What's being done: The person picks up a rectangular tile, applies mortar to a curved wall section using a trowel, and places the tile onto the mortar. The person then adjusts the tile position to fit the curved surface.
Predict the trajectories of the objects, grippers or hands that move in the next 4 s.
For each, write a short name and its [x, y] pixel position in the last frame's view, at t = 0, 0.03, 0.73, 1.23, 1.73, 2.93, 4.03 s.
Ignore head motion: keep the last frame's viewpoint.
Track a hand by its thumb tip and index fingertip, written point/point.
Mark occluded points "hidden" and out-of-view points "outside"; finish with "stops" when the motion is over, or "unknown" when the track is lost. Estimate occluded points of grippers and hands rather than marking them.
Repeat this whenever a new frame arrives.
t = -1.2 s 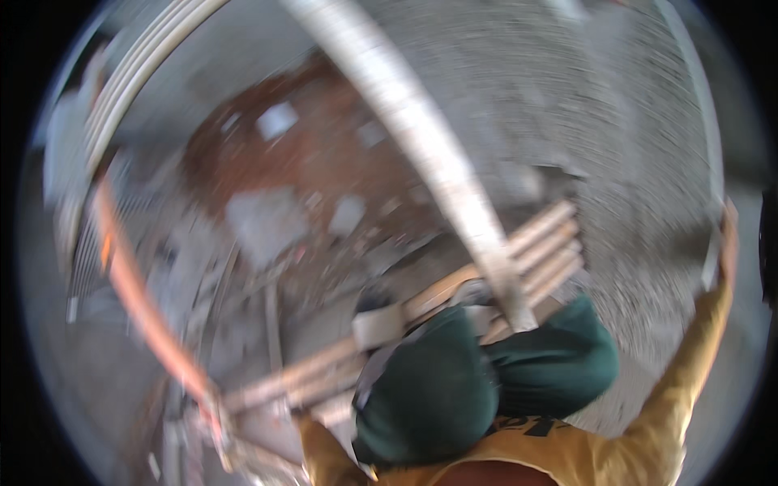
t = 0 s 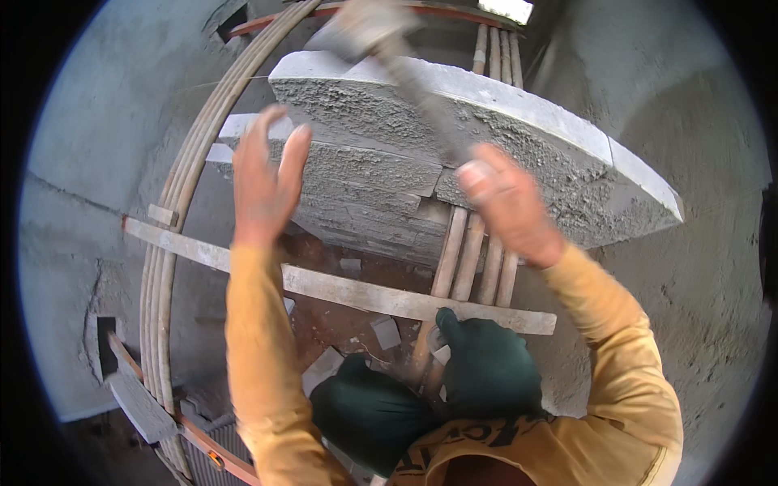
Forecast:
metal masonry hatchet with dark handle: [411, 83] [447, 65] hidden hidden hidden [490, 95] [555, 185]
left hand: [308, 140]/[283, 115] [313, 121]/[286, 95] [390, 101]/[377, 54] [391, 102]/[378, 52] [389, 110]/[407, 44] [396, 119]/[417, 55] [405, 167]/[379, 121]
right hand: [434, 189]/[425, 176] [474, 159]/[463, 153] [431, 66]/[434, 63] [427, 70]/[428, 71] [558, 51]/[554, 29] [537, 153]/[525, 112] [531, 216]/[534, 207]

